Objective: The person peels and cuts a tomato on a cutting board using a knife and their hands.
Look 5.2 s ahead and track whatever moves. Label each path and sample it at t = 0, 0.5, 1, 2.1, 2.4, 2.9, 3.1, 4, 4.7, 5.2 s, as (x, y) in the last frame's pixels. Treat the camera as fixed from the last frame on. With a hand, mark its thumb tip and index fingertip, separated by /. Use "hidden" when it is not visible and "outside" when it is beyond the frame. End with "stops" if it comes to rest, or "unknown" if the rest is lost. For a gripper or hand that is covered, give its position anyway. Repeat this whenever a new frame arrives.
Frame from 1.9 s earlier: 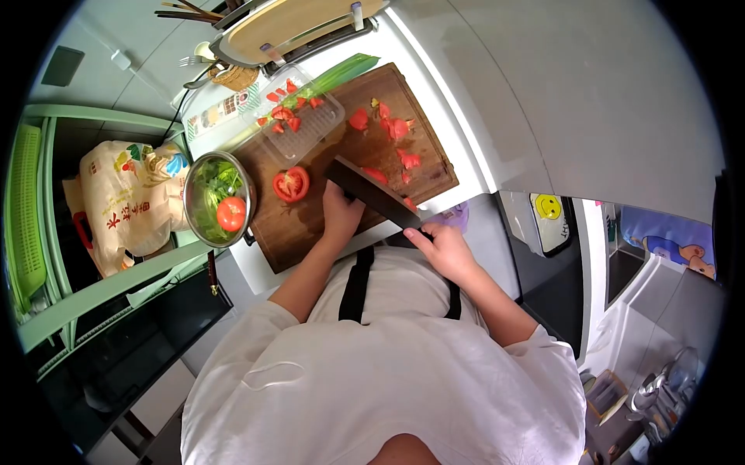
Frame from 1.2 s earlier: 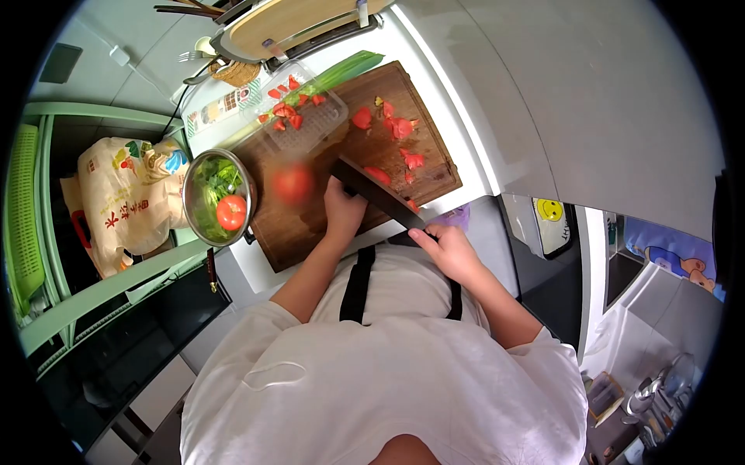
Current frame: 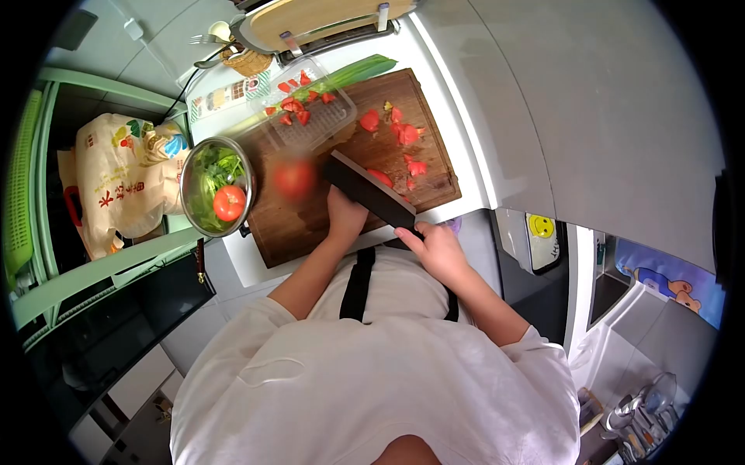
black cleaver: (375, 194) (380, 196) (377, 193) (385, 187) (401, 175) (387, 197) (386, 200) (381, 195) (405, 171) (394, 182)
tomato wedge: (378, 179) (379, 178) (380, 178) (376, 196) (377, 185) (383, 184) (380, 183) hidden (378, 186) (379, 185)
right hand: (397, 234)/(417, 241) (402, 236)/(421, 243) (401, 231)/(421, 242) (401, 217)/(421, 239) (423, 208)/(427, 241) (409, 237)/(419, 256) (406, 240)/(416, 256) (396, 235)/(416, 249) (427, 202)/(427, 238) (416, 216)/(419, 249)

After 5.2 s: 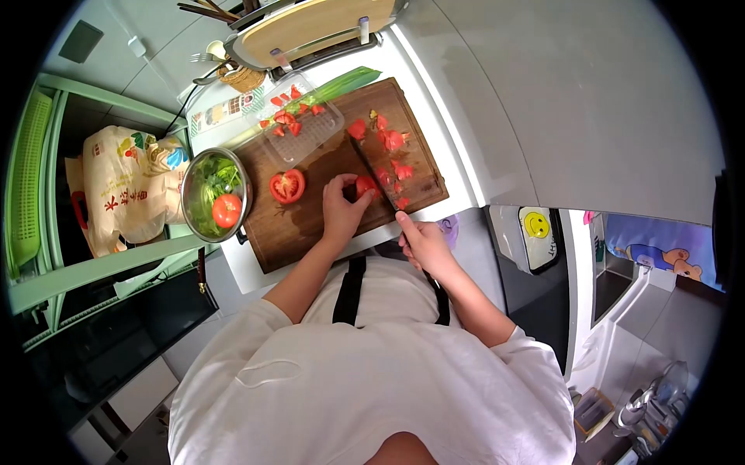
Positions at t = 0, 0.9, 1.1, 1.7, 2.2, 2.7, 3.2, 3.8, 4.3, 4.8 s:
black cleaver: (378, 183) (390, 162) (381, 190) (370, 209) (368, 209) (366, 207) (365, 200) (366, 188) (393, 161) (376, 188)
left hand: (371, 193)/(356, 181) (372, 195)/(364, 179) (362, 198)/(357, 185) (364, 209)/(359, 194) (363, 212)/(355, 197) (361, 209)/(354, 198) (360, 203)/(350, 189) (365, 202)/(358, 195) (367, 195)/(360, 187) (365, 197)/(357, 192)
right hand: (401, 213)/(407, 246) (412, 193)/(414, 226) (405, 221)/(420, 239) (402, 238)/(424, 238) (400, 236)/(423, 232) (395, 234)/(420, 229) (393, 228)/(418, 227) (395, 215)/(416, 224) (424, 183)/(430, 218) (409, 214)/(426, 236)

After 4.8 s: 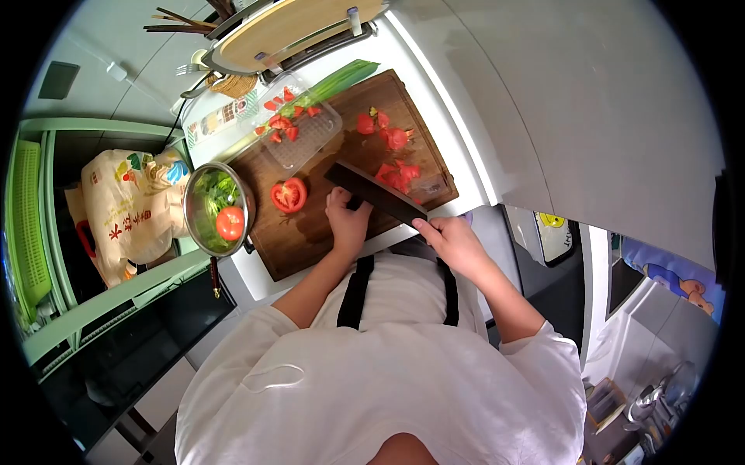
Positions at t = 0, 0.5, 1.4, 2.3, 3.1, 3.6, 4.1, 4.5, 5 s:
black cleaver: (380, 195) (376, 189) (370, 184) (400, 168) (383, 217) (383, 218) (380, 211) (374, 206) (375, 203)
tomato wedge: hidden hidden (379, 193) (368, 189) (367, 190) (366, 191) (365, 190) (366, 190) (364, 208)
tomato peel scraps: (400, 174) (400, 174) (400, 174) (415, 164) stops
left hand: (370, 201)/(361, 197) (370, 198)/(362, 196) (375, 195)/(367, 190) (350, 196)/(352, 187) (353, 206)/(354, 202) (354, 208)/(356, 198) (358, 202)/(357, 200) stops
right hand: (415, 223)/(435, 242) (412, 213)/(431, 239) (406, 197)/(428, 229) (438, 196)/(440, 230) (413, 255)/(432, 259) (412, 253)/(431, 261) (412, 243)/(438, 259) (405, 235)/(433, 249) (403, 231)/(432, 248)

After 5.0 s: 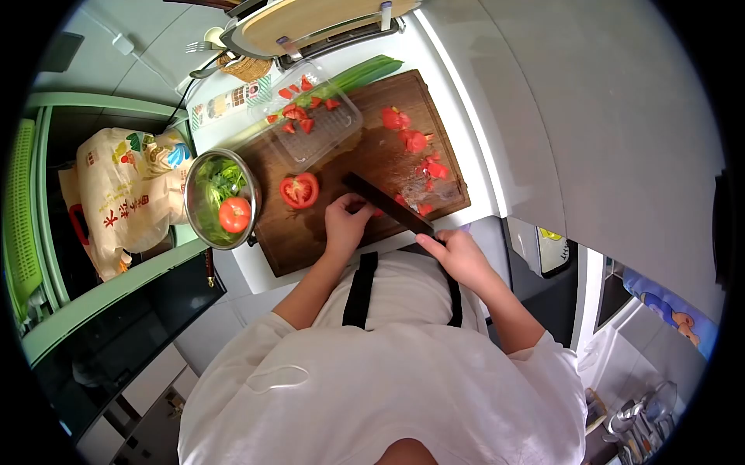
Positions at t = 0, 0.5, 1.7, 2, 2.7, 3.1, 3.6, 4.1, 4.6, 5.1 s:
black cleaver: (393, 208) (427, 172) (369, 252) stops
tomato wedge: (377, 209) (380, 190) (417, 205) (415, 203) (402, 219) (400, 221) (392, 217) (384, 212) (361, 179) (347, 176)
left hand: (372, 204)/(369, 201) (362, 198)/(368, 185) (392, 225)/(396, 207) (396, 224)/(392, 211) (381, 235)/(380, 222) (382, 244)/(377, 225) (370, 242)/(368, 218) (364, 230)/(364, 215) (329, 187)/(344, 171) (313, 179)/(339, 164)
right hand: (418, 238)/(443, 255) (454, 206)/(453, 238) (457, 188)/(450, 184) (446, 208)/(439, 192) (443, 198)/(440, 195) (427, 205)/(420, 198) (429, 189)/(422, 187) (435, 175)/(437, 168) (426, 149)/(431, 145) (419, 151)/(426, 151)

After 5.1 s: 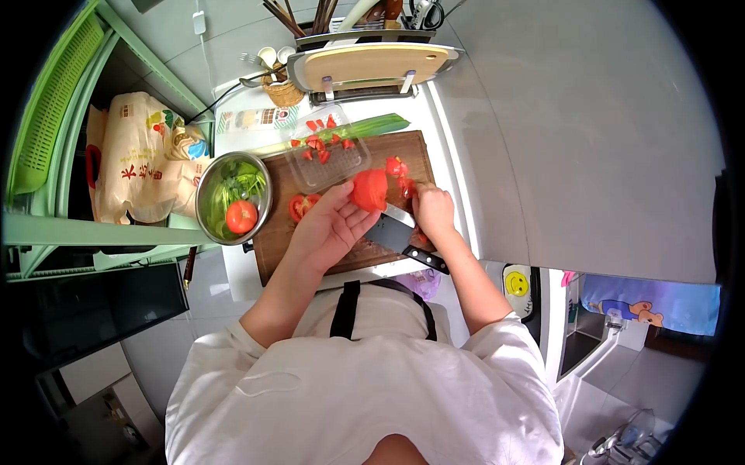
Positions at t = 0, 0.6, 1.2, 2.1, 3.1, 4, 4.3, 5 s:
black cleaver: (391, 231) (391, 231) (391, 231) (359, 219) (360, 245) (424, 224) (444, 228) (490, 227)
tomato wedge: (369, 189) (350, 198) (338, 239) (346, 240) (366, 231) stops
left hand: (344, 185)/(363, 181) (347, 211)/(343, 203) (339, 254)/(336, 250) (337, 245)/(333, 231) (356, 228)/(359, 222) (406, 213)/(409, 212) (410, 203)/(407, 196) (404, 198)/(395, 191)
right hand: (413, 195)/(419, 196) (419, 221)/(421, 206) (393, 191)/(395, 185) (413, 267)/(424, 249) (387, 301)/(388, 311) (447, 260)/(422, 282) (436, 272)/(444, 279) (452, 263)/(456, 278)

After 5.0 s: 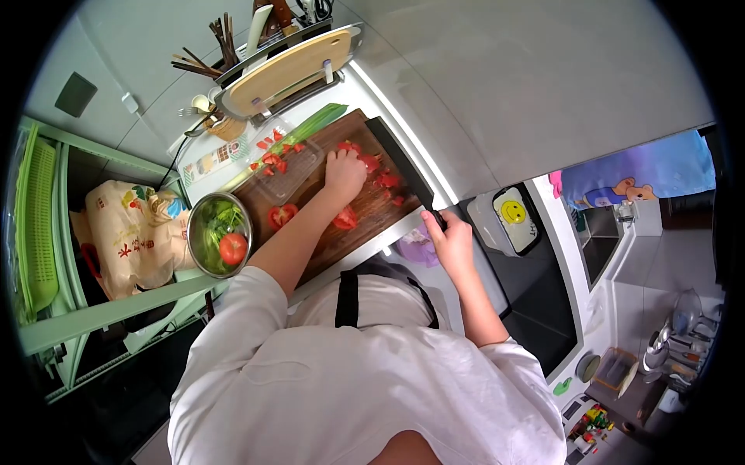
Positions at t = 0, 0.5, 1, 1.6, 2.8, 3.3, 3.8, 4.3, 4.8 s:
black cleaver: (403, 165) (398, 164) (358, 217) (347, 215) (340, 210) (338, 212) (345, 218) (357, 197) (363, 209)
left hand: (365, 174)/(355, 171) (353, 188)/(354, 169) (337, 222)/(331, 212) (335, 217)/(334, 210) (333, 215)/(331, 209) (332, 216)/(331, 212) (332, 216)/(330, 213) (335, 232)/(328, 218) (340, 227)/(334, 222)
right hand: (422, 213)/(435, 225) (418, 210)/(425, 225) (390, 251)/(394, 276) (377, 250)/(388, 271) (368, 242)/(380, 265) (367, 245)/(380, 263) (370, 250)/(382, 264) (379, 230)/(388, 254) (388, 246)/(393, 270)

